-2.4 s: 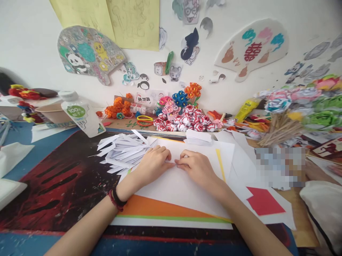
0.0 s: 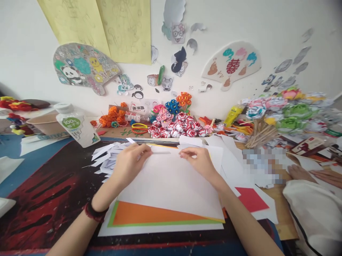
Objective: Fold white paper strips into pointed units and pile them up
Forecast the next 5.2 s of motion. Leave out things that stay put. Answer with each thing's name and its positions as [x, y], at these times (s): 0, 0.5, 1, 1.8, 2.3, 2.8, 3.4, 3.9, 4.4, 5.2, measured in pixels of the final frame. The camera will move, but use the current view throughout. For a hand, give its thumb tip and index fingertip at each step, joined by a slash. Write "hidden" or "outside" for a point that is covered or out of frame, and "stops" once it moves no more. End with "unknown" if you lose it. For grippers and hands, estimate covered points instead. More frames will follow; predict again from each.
folded white paper strip: [167, 151] [187, 141] [186, 141] hidden hidden hidden hidden hidden hidden hidden
white paper strip: hidden hidden hidden [157, 147] [155, 156] [157, 165] [156, 167] [156, 168] [155, 171] [156, 177]
left hand: [149, 152]/[149, 154] [127, 143]/[129, 140] [131, 146]/[134, 148] [153, 155]/[154, 147] [157, 155]/[158, 157] [161, 159]/[161, 162] [158, 157]/[159, 159] [159, 157]/[160, 160] [157, 155]/[157, 157] [156, 156]/[157, 164]
right hand: [184, 153]/[181, 153] [194, 142]/[192, 144] [193, 142]/[193, 145] [161, 150]/[163, 151] [155, 162]/[158, 161] [161, 156]/[162, 158] [162, 156]/[163, 156] [163, 156]/[164, 155] [162, 158]/[162, 159] [162, 161]/[164, 163]

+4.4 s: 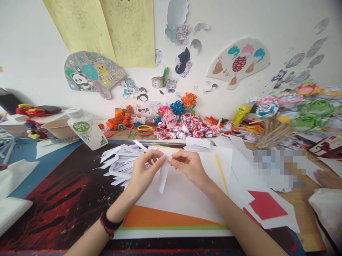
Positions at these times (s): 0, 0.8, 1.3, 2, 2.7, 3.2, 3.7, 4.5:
white paper strip: [164, 174] [165, 179] [164, 180] [171, 181] [181, 160] [174, 158] [167, 162] [169, 169]
left hand: [165, 157]/[165, 159] [164, 158]/[165, 167] [166, 161]/[166, 171] [171, 162]/[168, 172] [171, 163]/[171, 170] [171, 162]/[169, 173] [165, 157]/[164, 159] [160, 162]/[163, 155]
right hand: [170, 160]/[170, 161] [170, 163]/[172, 165] [169, 161]/[171, 162] [173, 156]/[174, 159] [189, 142]/[190, 144] [179, 154]/[170, 150] [168, 165]/[168, 159] [166, 164]/[165, 160]

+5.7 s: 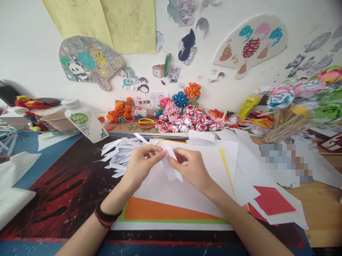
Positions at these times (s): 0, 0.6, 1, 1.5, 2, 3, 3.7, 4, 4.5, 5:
white paper strip: [172, 164] [172, 166] [174, 167] [173, 168] [173, 169] [177, 170] [180, 145] [166, 141] [170, 143] [162, 147]
left hand: [166, 151]/[165, 153] [166, 153]/[165, 155] [166, 152]/[165, 155] [165, 150]/[165, 155] [166, 151]/[165, 157] [168, 154]/[167, 158] [169, 153]/[167, 156] [173, 157]/[173, 158] [164, 160]/[173, 159] [166, 163]/[172, 161]
right hand: [170, 158]/[168, 159] [169, 158]/[169, 161] [171, 157]/[180, 166] [170, 159]/[188, 165] [171, 159]/[187, 166] [170, 159]/[171, 162] [172, 154]/[172, 155] [176, 148]/[173, 153] [178, 150]/[178, 157] [172, 155]/[172, 158]

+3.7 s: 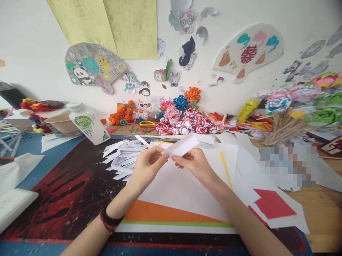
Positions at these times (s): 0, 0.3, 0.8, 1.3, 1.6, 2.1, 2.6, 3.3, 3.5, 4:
white paper strip: [181, 147] [167, 144] [171, 145] [163, 150] [162, 146] [161, 150] [167, 142] [174, 142] [176, 142] [178, 145]
left hand: [170, 155]/[168, 158] [174, 159]/[174, 160] [165, 162]/[173, 161] [167, 165]/[172, 163] [168, 165]/[175, 164] [165, 168]/[172, 167] [167, 159]/[170, 160] [167, 154]/[166, 159] stops
right hand: [173, 156]/[172, 158] [176, 151]/[174, 155] [179, 152]/[178, 159] [173, 157]/[173, 160] [173, 156]/[174, 159] [173, 155]/[171, 156] [173, 156]/[173, 154] [171, 159]/[170, 154] stops

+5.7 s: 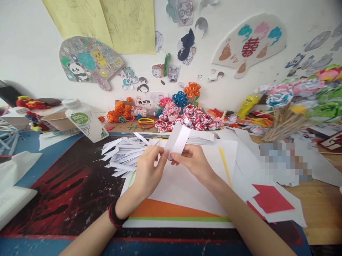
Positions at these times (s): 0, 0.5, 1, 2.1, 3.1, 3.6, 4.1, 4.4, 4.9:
white paper strip: [177, 140] [180, 139] [179, 140] [178, 142] [180, 141] [179, 143] [176, 144] [176, 147] [173, 162]
left hand: [165, 152]/[166, 159] [171, 154]/[169, 163] [169, 153]/[168, 162] [165, 150]/[167, 163] [169, 154]/[166, 164] [166, 151]/[165, 162] [165, 151]/[163, 159] [164, 153]/[162, 160] [164, 151]/[163, 153]
right hand: [171, 155]/[169, 154] [174, 153]/[173, 155] [173, 154]/[172, 155] [172, 156]/[172, 157] [171, 154]/[172, 156] [171, 157]/[171, 158] [171, 158]/[171, 159] [177, 144]/[173, 149] [171, 154]/[170, 154]

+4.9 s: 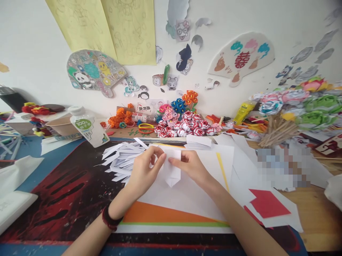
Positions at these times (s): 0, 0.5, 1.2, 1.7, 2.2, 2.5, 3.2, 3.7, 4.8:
left hand: [164, 155]/[162, 157] [163, 160]/[167, 158] [167, 156]/[165, 160] [167, 158]/[166, 161] [167, 158]/[165, 161] [167, 159]/[165, 162] [166, 157]/[164, 160] [165, 157]/[164, 161] [165, 158]/[164, 166]
right hand: [169, 159]/[169, 159] [168, 161]/[172, 167] [167, 165]/[177, 171] [169, 164]/[177, 170] [168, 165]/[176, 171] [168, 163]/[180, 170] [167, 164]/[176, 172] [167, 165]/[173, 172] [168, 166]/[173, 171]

